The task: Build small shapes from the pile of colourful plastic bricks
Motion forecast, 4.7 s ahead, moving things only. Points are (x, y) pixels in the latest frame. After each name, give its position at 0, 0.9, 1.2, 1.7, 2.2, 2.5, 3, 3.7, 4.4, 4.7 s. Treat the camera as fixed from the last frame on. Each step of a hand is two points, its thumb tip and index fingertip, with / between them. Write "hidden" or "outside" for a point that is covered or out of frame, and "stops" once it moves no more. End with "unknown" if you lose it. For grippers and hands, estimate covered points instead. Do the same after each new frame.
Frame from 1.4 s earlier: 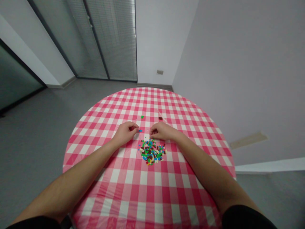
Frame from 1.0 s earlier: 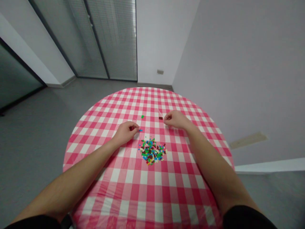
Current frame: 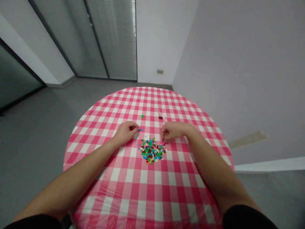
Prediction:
tiny dark red brick: (163, 141) (162, 124) (162, 123) (162, 121) (162, 121) (162, 121) (160, 119) hidden hidden hidden
tiny green brick: hidden hidden hidden hidden hidden hidden hidden (154, 136) (150, 129) (149, 124)
left hand: (138, 128)/(139, 129) (138, 129)/(139, 129) (138, 129)/(139, 129) (138, 129)/(139, 129) (138, 129)/(139, 130) (138, 129)/(139, 129) (138, 129)/(139, 130) (142, 135)/(143, 135) (139, 130)/(142, 130) (139, 127)/(141, 128)
right hand: (168, 141)/(164, 142) (165, 125)/(162, 125) (164, 123)/(162, 124) (163, 121)/(162, 122) (163, 123)/(162, 123) (163, 121)/(162, 122) (161, 119)/(162, 119) (158, 137)/(153, 137) (151, 129)/(149, 129) (151, 125)/(148, 125)

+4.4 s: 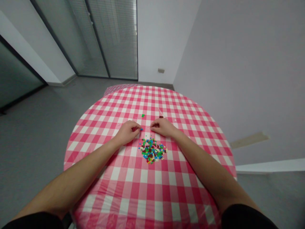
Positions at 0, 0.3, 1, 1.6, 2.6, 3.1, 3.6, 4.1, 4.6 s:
tiny green brick: (151, 128) (150, 123) (148, 121) (144, 117) hidden hidden hidden hidden hidden
tiny green brick: hidden hidden hidden hidden hidden (150, 136) (150, 127) (152, 123) (149, 122)
left hand: (139, 129)/(142, 129) (139, 127)/(141, 127) (138, 128)/(141, 128) (137, 128)/(140, 128) (138, 128)/(140, 129) (141, 130)/(144, 130) (147, 135)/(148, 136) stops
right hand: (152, 128)/(150, 129) (151, 124)/(149, 124) (152, 124)/(148, 121) (149, 125)/(145, 116) (150, 126)/(145, 121) (153, 136)/(150, 137) (151, 127)/(149, 128) (154, 123)/(152, 123) (152, 125)/(148, 124)

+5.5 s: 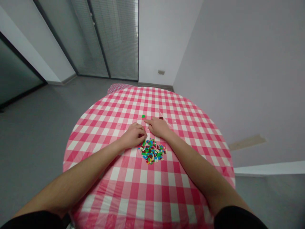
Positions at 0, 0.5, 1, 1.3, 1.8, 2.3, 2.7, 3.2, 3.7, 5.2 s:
left hand: (146, 136)/(147, 138) (146, 136)/(147, 138) (147, 137)/(148, 138) (147, 137)/(149, 137) (147, 136)/(147, 139) (142, 124)/(142, 127) (143, 124)/(142, 127) (142, 124)/(142, 127) stops
right hand: (149, 124)/(144, 120) (148, 124)/(143, 119) (149, 124)/(144, 118) (149, 124)/(143, 118) (150, 124)/(144, 120) (146, 123)/(145, 120) (143, 126)/(142, 126) (143, 125)/(141, 125) (143, 127)/(141, 126) (151, 124)/(149, 124)

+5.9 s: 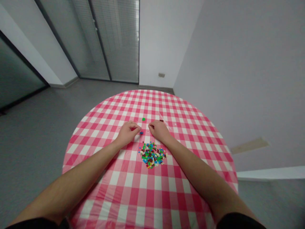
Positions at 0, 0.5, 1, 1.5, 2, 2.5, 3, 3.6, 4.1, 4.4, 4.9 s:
tiny green brick: (149, 125) (150, 126) (148, 126) (146, 124) (145, 121) hidden hidden hidden hidden hidden hidden
tiny blue brick: hidden hidden hidden hidden hidden hidden hidden (151, 143) (148, 131) (146, 131) (145, 132)
right hand: (150, 126)/(149, 129) (151, 127)/(149, 126) (150, 128)/(147, 128) (150, 128)/(146, 124) (150, 127)/(145, 121) (150, 131)/(148, 131) (151, 142)/(149, 143) (153, 144)/(152, 145) (148, 132)/(149, 132) (144, 133)/(146, 131) (143, 134)/(148, 130)

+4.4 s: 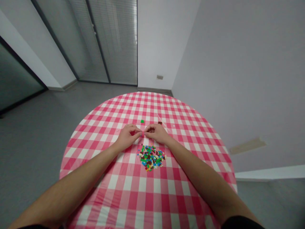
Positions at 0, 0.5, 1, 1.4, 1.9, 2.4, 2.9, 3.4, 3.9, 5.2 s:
tiny blue brick: hidden hidden hidden hidden hidden (146, 144) (145, 139) (144, 136) (143, 135) hidden
right hand: (143, 135)/(145, 133) (142, 135)/(147, 132) (143, 134)/(147, 131) (145, 137)/(147, 135) (149, 145)/(147, 146) (149, 144)/(147, 145) (147, 139)/(146, 142) (146, 138)/(144, 140) (145, 136)/(144, 138) (142, 135)/(141, 136)

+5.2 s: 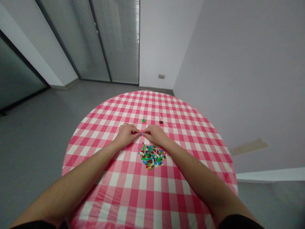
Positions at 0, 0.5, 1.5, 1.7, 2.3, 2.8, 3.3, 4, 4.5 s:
tiny blue brick: hidden hidden (141, 149) (141, 149) (143, 132) (140, 132) hidden hidden hidden
left hand: (141, 134)/(141, 134) (140, 133)/(140, 134) (142, 150)/(142, 150) (142, 150)/(141, 151) (142, 132)/(141, 132) (142, 132)/(140, 131) (137, 134)/(140, 132) stops

